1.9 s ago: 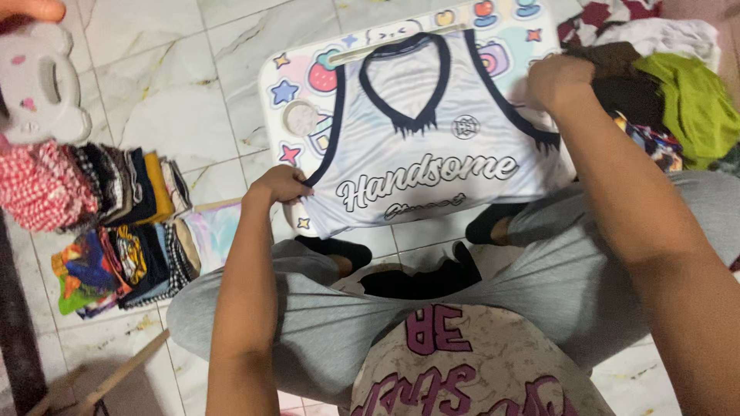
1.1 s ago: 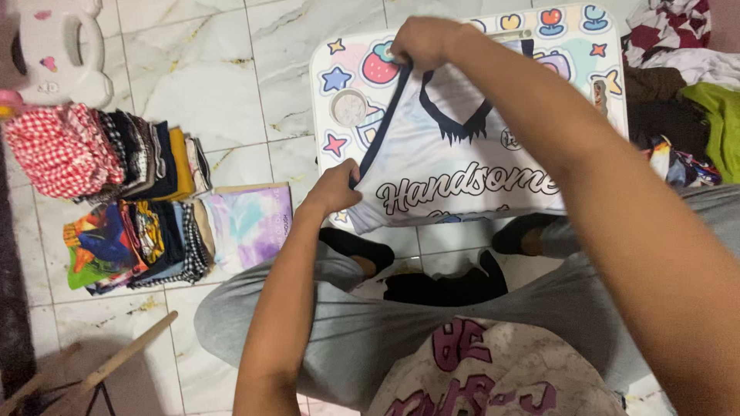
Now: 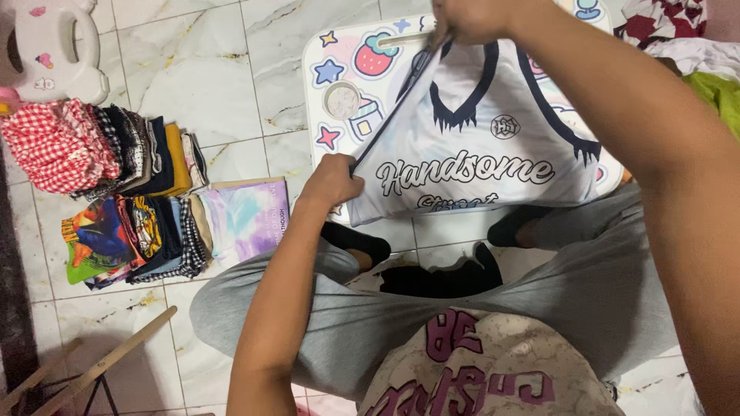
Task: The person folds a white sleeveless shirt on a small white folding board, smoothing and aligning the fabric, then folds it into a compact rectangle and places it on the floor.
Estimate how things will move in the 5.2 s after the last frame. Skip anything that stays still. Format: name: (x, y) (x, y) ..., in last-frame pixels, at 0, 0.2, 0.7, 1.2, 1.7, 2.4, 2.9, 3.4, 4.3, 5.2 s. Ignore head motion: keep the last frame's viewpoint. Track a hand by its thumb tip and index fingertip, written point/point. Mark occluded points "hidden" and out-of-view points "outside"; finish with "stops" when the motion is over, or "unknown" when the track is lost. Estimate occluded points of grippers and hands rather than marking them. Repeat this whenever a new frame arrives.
white sleeveless jersey with navy trim: (468, 147) (476, 147) (475, 147) (463, 150) (462, 151) (447, 163) (455, 164) (464, 162) (454, 166) (471, 174)
left hand: (357, 180)/(353, 169) (364, 175)/(352, 172) (360, 166)/(351, 170) (346, 165)/(331, 158) (342, 166)/(330, 149) (344, 166)/(327, 148) (429, 86)/(405, 53) (456, 92)/(430, 59) (464, 86)/(451, 43) (509, 67)/(513, 48)
right hand: (454, 41)/(430, 41) (474, 33)/(462, 26) (470, 30)/(471, 27) (449, 22)/(452, 15) (447, 21)/(447, 14) (401, 62)/(394, 37) (486, 79)/(504, 39) (466, 90)/(495, 51) (471, 68)/(476, 33) (568, 182)/(575, 171)

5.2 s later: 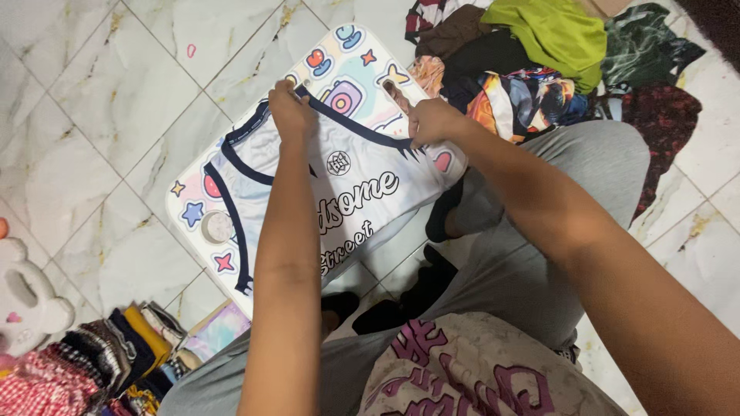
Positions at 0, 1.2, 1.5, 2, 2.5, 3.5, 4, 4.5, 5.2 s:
white sleeveless jersey with navy trim: (338, 196) (333, 197) (329, 203) (308, 218) (279, 239) (302, 280) (181, 110) (212, 72) (308, 150)
left hand: (303, 100)/(292, 86) (375, 152)/(371, 107) (355, 146)/(349, 142) (241, 161)/(239, 162) (105, 244)/(112, 243) (137, 321)/(156, 312) outside (113, 254)/(108, 246) (277, 261)/(280, 253)
right hand: (415, 149)/(416, 136) (366, 121)/(369, 122) (364, 155)/(365, 129) (384, 177)/(382, 168) (371, 132)/(364, 122) (470, 117)/(456, 104) unknown

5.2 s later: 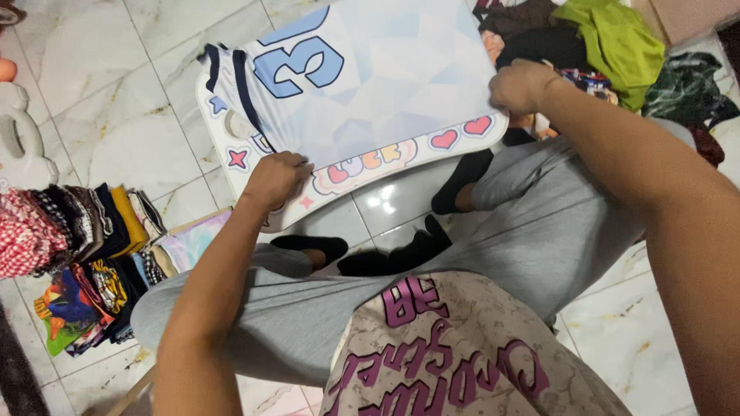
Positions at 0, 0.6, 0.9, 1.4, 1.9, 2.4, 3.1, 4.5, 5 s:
white sleeveless jersey with navy trim: (370, 75) (362, 90) (367, 90) (374, 76) (380, 75) (375, 67) (365, 74) (360, 85) (362, 87)
left hand: (304, 174)/(309, 168) (326, 184)/(313, 187) (319, 189)/(320, 187) (317, 169)/(321, 170) (274, 74)/(251, 74) (246, 84)/(227, 72) (202, 160)/(194, 151) (221, 137)/(260, 148) (217, 91)/(234, 91)
right hand: (507, 107)/(506, 108) (516, 109)/(513, 113) (528, 113)/(514, 114) (336, 131)/(332, 110) (320, 170)/(305, 130) (319, 171)/(304, 129) (320, 174)/(302, 129) (243, 144)/(231, 111) (250, 149)/(234, 115)

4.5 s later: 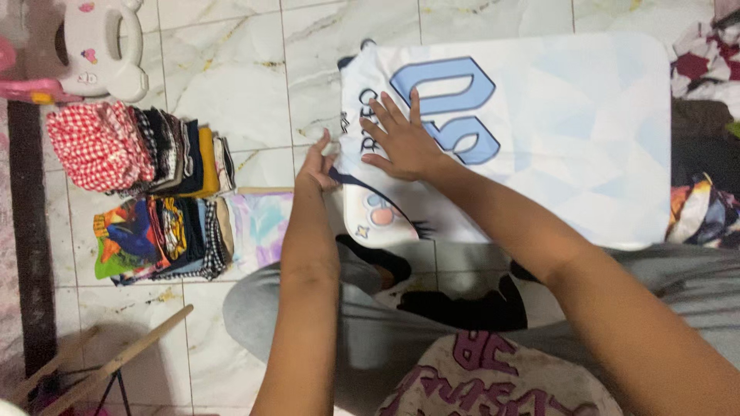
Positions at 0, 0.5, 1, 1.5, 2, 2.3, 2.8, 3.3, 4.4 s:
white sleeveless jersey with navy trim: (503, 139) (507, 144) (501, 143) (510, 140) (501, 131) (510, 127) (489, 150) (479, 142) (505, 139)
left hand: (325, 129)/(356, 151) (342, 82)/(357, 86) (314, 64)/(312, 56) (342, 145)/(357, 155) (302, 163)/(294, 152) (304, 173)/(287, 160) (451, 202)/(443, 159) (478, 191)/(464, 143) (428, 221)/(476, 216)
right hand: (365, 161)/(364, 121) (367, 166)/(365, 125) (365, 168)/(360, 126) (376, 173)/(376, 133) (399, 206)/(404, 160) (398, 211)/(402, 162) (538, 166)/(564, 131) (644, 161)/(603, 163) (701, 198)/(690, 173)

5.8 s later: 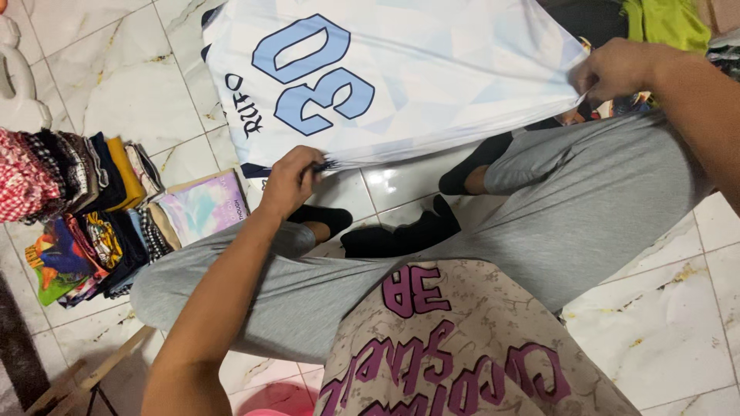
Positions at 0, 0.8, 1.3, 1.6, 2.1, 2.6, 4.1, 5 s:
white sleeveless jersey with navy trim: (387, 75) (394, 76) (396, 71) (382, 61) (372, 57) (375, 59) (390, 67) (400, 44)
left hand: (311, 168)/(319, 159) (311, 174)/(303, 171) (317, 189)/(323, 177) (301, 140)/(300, 135) (300, 100)/(292, 105) (298, 95)/(291, 102) (522, 106)/(527, 57) (272, 156)/(265, 139)
right hand: (593, 101)/(584, 91) (600, 108)/(597, 96) (607, 114)/(597, 102) (583, 60)/(580, 54) (535, 38)/(539, 23) (531, 16)/(533, 19) (552, 85)/(547, 80) (350, 103)/(348, 84)

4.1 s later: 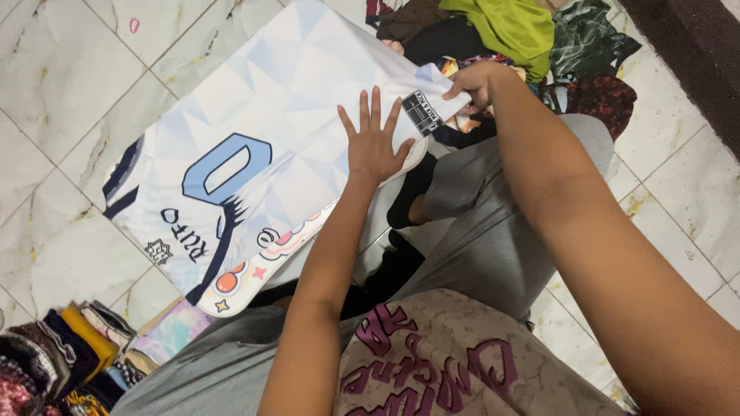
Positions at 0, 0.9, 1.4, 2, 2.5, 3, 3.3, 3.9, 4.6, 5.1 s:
white sleeveless jersey with navy trim: (289, 144) (279, 131) (272, 142) (279, 140) (282, 142) (291, 147) (289, 145) (273, 149) (282, 142) (278, 132)
left hand: (413, 140)/(397, 97) (208, 273)/(194, 262) (175, 280)/(178, 274) (182, 274)/(178, 289) (190, 292)/(185, 309) (200, 303)/(198, 307) (187, 279)/(173, 280) (288, 209)/(258, 182) (355, 155)/(330, 123) (364, 157)/(328, 121)
right hand: (445, 97)/(440, 93) (259, 198)/(251, 181) (244, 227)/(232, 181) (244, 229)/(232, 182) (245, 241)/(227, 194) (252, 260)/(234, 215) (277, 217)/(257, 182) (330, 147)/(322, 109) (349, 132)/(340, 94) (416, 54)/(441, 37)

